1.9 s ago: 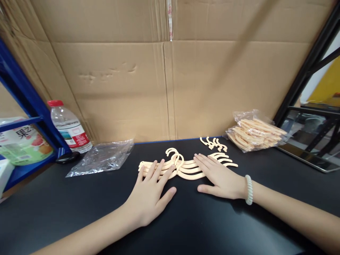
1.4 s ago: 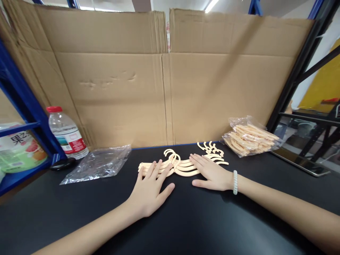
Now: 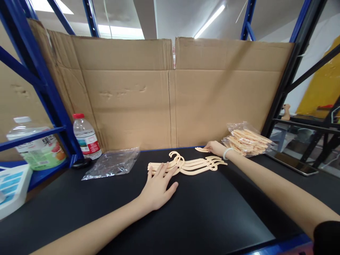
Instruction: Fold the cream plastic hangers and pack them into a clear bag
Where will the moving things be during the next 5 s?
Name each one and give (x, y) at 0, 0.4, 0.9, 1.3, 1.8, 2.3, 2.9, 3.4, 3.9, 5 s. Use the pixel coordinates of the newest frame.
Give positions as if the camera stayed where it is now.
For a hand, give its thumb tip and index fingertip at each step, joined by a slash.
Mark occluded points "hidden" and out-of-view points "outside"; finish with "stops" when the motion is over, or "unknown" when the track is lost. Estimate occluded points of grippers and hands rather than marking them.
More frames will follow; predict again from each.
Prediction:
cream plastic folding hanger: (180, 170) (180, 170) (183, 166) stops
cream plastic folding hanger: (180, 166) (180, 166) (183, 162) (184, 160) stops
cream plastic folding hanger: (180, 164) (180, 164) (183, 159) (183, 156) (180, 156) stops
cream plastic folding hanger: (178, 161) (178, 161) (181, 156) (182, 154) stops
small cream hanger end piece: hidden hidden hidden hidden hidden (207, 148) (207, 148) (206, 148) (204, 149) (164, 170)
left hand: (176, 183)/(177, 168) (176, 185)/(173, 167) (180, 183)/(175, 166) (163, 170)/(159, 159) (162, 172)/(164, 160) (172, 186)/(180, 180) (173, 186)/(179, 184) (173, 187)/(179, 184) (173, 185)/(179, 183) (172, 167)/(174, 174)
right hand: (204, 152)/(203, 149) (198, 149)/(196, 147) (189, 170)/(186, 158) (190, 167)/(186, 155) (192, 165)/(187, 157) (215, 145)/(210, 142) (217, 151)/(209, 149) (216, 150)/(207, 149) (214, 150)/(204, 148) (193, 170)/(183, 164)

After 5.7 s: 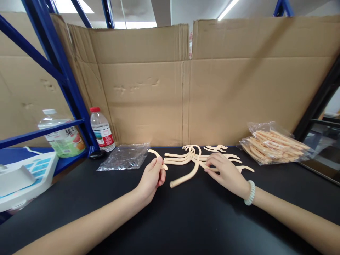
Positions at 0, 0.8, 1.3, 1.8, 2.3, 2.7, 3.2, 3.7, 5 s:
cream plastic folding hanger: (198, 162) (217, 164) (217, 167) (216, 169) (215, 172) (215, 176) (217, 165) (217, 167) (215, 169)
small cream hanger end piece: (159, 158) (162, 163) (163, 163) (164, 164) (163, 164) (167, 164) (162, 160) (165, 161) (164, 165)
left hand: (165, 156)/(164, 168) (172, 166)/(169, 171) (174, 168)/(171, 172) (175, 168)/(170, 172) (176, 175)/(167, 174) (181, 177)/(175, 177) (172, 164)/(169, 169) (176, 167)/(172, 172) (176, 171)/(170, 175)
right hand: (207, 168)/(209, 171) (219, 169)/(218, 172) (219, 172)/(217, 173) (219, 174)/(216, 175) (218, 176)/(213, 176) (218, 178)/(213, 178) (220, 171)/(219, 173) (220, 173)/(218, 174) (218, 176)/(216, 176)

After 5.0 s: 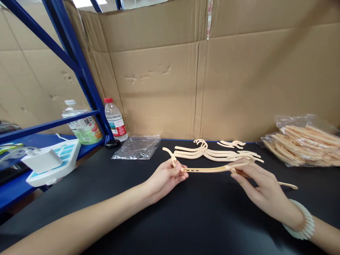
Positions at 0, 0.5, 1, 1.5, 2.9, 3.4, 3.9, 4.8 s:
cream plastic folding hanger: (231, 166) (228, 171) (228, 167) (228, 157) (211, 170) (209, 167) stops
small cream hanger end piece: (173, 158) (171, 159) (168, 161) (166, 164) (164, 173) (164, 172) (164, 171) (164, 169)
left hand: (186, 165)/(179, 168) (184, 167)/(178, 170) (184, 168)/(177, 170) (184, 167)/(179, 170) (207, 219)/(214, 191) (208, 218)/(212, 188) (206, 220)/(215, 192) (206, 220)/(208, 187)
right hand: (234, 174)/(231, 174) (233, 178)/(228, 176) (233, 177)/(228, 171) (232, 170)/(227, 162) (232, 177)/(222, 170) (234, 175)/(223, 173) (222, 199)/(215, 195) (234, 175)/(233, 180)

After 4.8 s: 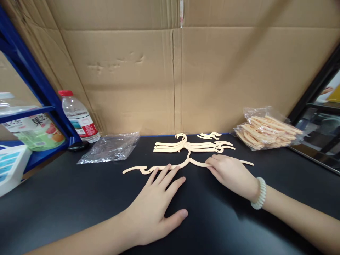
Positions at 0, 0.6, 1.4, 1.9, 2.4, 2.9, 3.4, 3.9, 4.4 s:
small cream hanger end piece: (210, 136) (210, 136) (210, 136) (210, 136) (210, 136) (210, 136) (201, 132) (163, 169) (160, 176)
left hand: (184, 213)/(186, 181) (184, 213)/(186, 180) (180, 212)/(191, 188) (180, 208)/(191, 188) (179, 206)/(190, 187) (179, 206)/(191, 188) (181, 206)/(186, 174) (174, 172)/(169, 181) (180, 183)/(169, 185)
right hand: (210, 165)/(210, 169) (210, 163)/(209, 168) (207, 170)/(204, 169) (203, 181)/(195, 179) (207, 167)/(201, 170) (211, 136)/(212, 134) (206, 136)/(205, 138) (185, 162)/(185, 165) (199, 149)/(200, 150)

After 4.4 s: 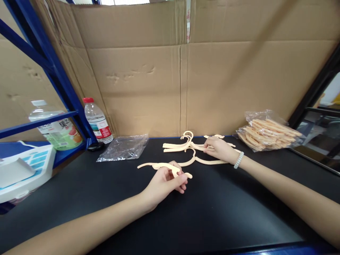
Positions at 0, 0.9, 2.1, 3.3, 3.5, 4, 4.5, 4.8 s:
cream plastic folding hanger: (190, 145) (216, 144) (217, 154) (213, 135) (203, 146) (197, 162) stops
small cream hanger end piece: (173, 169) (152, 150) (154, 155) (159, 135) (156, 166) (153, 170) stops
left hand: (191, 175)/(181, 178) (166, 153)/(163, 156) (170, 159)/(164, 163) (179, 171)/(180, 176) (189, 208)/(201, 200) (185, 211)/(194, 186) (188, 205)/(193, 179) (186, 201)/(190, 173)
right hand: (205, 149)/(206, 150) (225, 152)/(220, 150) (224, 156)/(219, 154) (222, 153)/(218, 149) (217, 160)/(215, 160) (218, 168)/(217, 170) (219, 165)/(211, 162) (220, 162)/(212, 159)

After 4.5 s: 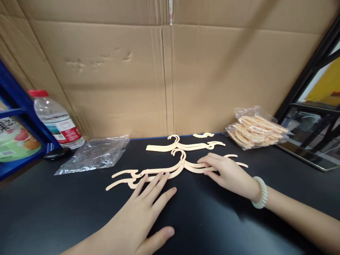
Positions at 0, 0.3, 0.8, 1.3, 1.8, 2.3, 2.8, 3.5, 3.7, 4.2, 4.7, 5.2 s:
small cream hanger end piece: (204, 135) (204, 135) (204, 135) (204, 135) (204, 135) (204, 135) (204, 135) (204, 135) (204, 135) (207, 135) (190, 135) (161, 185)
left hand: (171, 226)/(178, 191) (170, 220)/(174, 184) (152, 182)/(158, 163) (147, 176)/(156, 171) (165, 205)/(171, 172) (163, 200)/(172, 175) (160, 209)/(181, 194) (161, 211)/(184, 209) (167, 207)/(184, 210) (168, 207)/(183, 210) (171, 195)/(179, 182) (167, 185)/(171, 179)
right hand: (209, 169)/(200, 167) (210, 166)/(201, 164) (210, 167)/(205, 161) (210, 167)/(206, 166) (198, 191)/(185, 177) (228, 163)/(211, 156) (228, 155)/(212, 153) (214, 132)/(212, 132) (209, 133)/(210, 133) (210, 134)/(211, 135) (199, 135)/(198, 136) (173, 171)/(178, 174)

